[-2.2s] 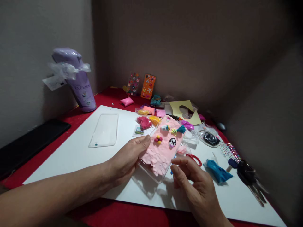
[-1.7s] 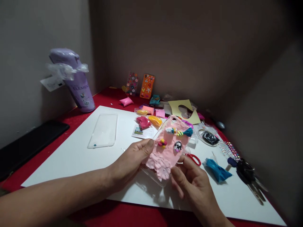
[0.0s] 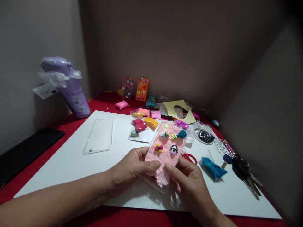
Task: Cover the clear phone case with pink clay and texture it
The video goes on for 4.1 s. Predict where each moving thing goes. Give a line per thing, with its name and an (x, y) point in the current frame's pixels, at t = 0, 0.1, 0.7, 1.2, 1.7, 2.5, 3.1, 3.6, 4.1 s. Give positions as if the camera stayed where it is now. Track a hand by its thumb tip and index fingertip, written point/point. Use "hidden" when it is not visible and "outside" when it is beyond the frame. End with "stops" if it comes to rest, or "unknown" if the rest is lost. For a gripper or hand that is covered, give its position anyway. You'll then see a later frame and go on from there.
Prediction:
left hand: (164, 164)/(168, 158) (163, 164)/(168, 161) (164, 167)/(166, 167) (163, 166)/(168, 166) (162, 165)/(168, 166) (163, 180)/(167, 169) (165, 182)/(169, 168) (162, 179)/(166, 162) (163, 176)/(167, 165)
right hand: (166, 165)/(164, 165) (167, 166)/(162, 163) (163, 169)/(157, 162) (165, 168)/(160, 163) (164, 169)/(158, 161) (164, 172)/(158, 166) (165, 171)/(161, 169) (164, 170)/(155, 161) (162, 172)/(158, 169)

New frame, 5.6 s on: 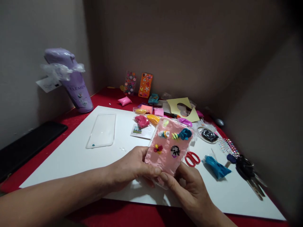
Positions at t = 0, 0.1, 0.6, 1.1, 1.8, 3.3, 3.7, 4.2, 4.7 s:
left hand: (166, 177)/(170, 170) (166, 176)/(171, 168) (165, 175)/(168, 169) (164, 176)/(167, 170) (165, 176)/(168, 171) (166, 168)/(169, 159) (166, 174)/(169, 162) (170, 177)/(174, 163) (169, 169)/(173, 162)
right hand: (163, 174)/(161, 177) (164, 176)/(161, 178) (165, 178)/(164, 183) (165, 178)/(163, 180) (165, 180)/(169, 189) (167, 169)/(160, 160) (168, 171)/(160, 160) (167, 167)/(160, 159) (167, 166)/(160, 160)

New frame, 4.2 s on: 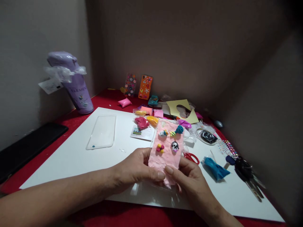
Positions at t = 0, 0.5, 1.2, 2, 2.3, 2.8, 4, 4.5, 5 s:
left hand: (169, 178)/(174, 163) (168, 169)/(172, 163) (168, 168)/(173, 166) (168, 168)/(172, 166) (167, 167)/(171, 164) (167, 168)/(170, 166) (167, 170)/(171, 170) stops
right hand: (167, 168)/(160, 160) (166, 167)/(160, 161) (168, 166)/(159, 162) (167, 166)/(158, 162) (167, 170)/(157, 162) (164, 176)/(157, 165) (163, 176)/(159, 169) (162, 177)/(161, 180) (163, 182)/(163, 185)

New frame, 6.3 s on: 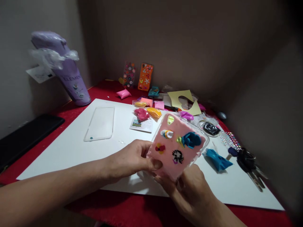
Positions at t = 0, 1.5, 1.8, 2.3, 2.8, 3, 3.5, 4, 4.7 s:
left hand: (167, 166)/(173, 165) (169, 165)/(174, 159) (169, 166)/(175, 161) (170, 164)/(175, 160) (171, 166)/(176, 159) (172, 166)/(176, 160) (173, 164)/(173, 166) (171, 167)/(178, 163) (168, 168)/(177, 162)
right hand: (163, 178)/(157, 171) (162, 174)/(156, 171) (162, 173)/(157, 168) (160, 173)/(158, 172) (160, 173)/(159, 173) (159, 173)/(158, 173) (159, 175)/(159, 174) stops

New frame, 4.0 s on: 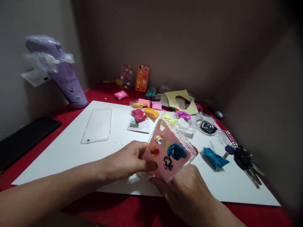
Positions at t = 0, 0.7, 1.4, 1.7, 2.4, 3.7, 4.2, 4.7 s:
clear phone case with pink clay and colorful decorations: (164, 154) (165, 154) (164, 155) (164, 155) (163, 156) (163, 145) (161, 145) (165, 145)
left hand: (166, 167)/(173, 163) (164, 168)/(173, 162) (167, 164)/(170, 164) (165, 168)/(170, 164) (162, 170)/(171, 167) (164, 160)/(166, 154) (162, 165)/(170, 152) (165, 166)/(169, 155)
right hand: (156, 176)/(153, 171) (154, 177)/(153, 172) (155, 177)/(151, 166) (154, 178)/(151, 164) (154, 178)/(155, 172) (160, 167)/(156, 161) (162, 163)/(158, 160) (168, 155)/(165, 158)

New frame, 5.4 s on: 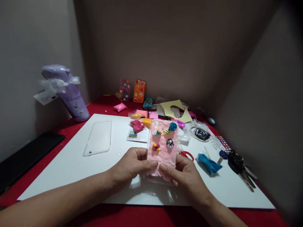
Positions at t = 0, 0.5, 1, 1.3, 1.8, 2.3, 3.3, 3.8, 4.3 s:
clear phone case with pink clay and colorful decorations: (162, 152) (162, 153) (163, 151) (169, 147) (165, 145) stops
left hand: (161, 164)/(162, 163) (161, 161)/(164, 161) (159, 154)/(160, 164) (162, 165)/(157, 170) (161, 158)/(160, 171) (161, 162)/(162, 173) (160, 164)/(156, 164) (160, 156)/(159, 164) (162, 163)/(160, 163)
right hand: (163, 166)/(158, 160) (160, 163)/(155, 158) (163, 158)/(159, 154) (170, 153)/(164, 151) (165, 159)/(163, 161) (164, 158)/(163, 167) (165, 157)/(164, 163) (163, 157)/(163, 164) (163, 158)/(163, 164)

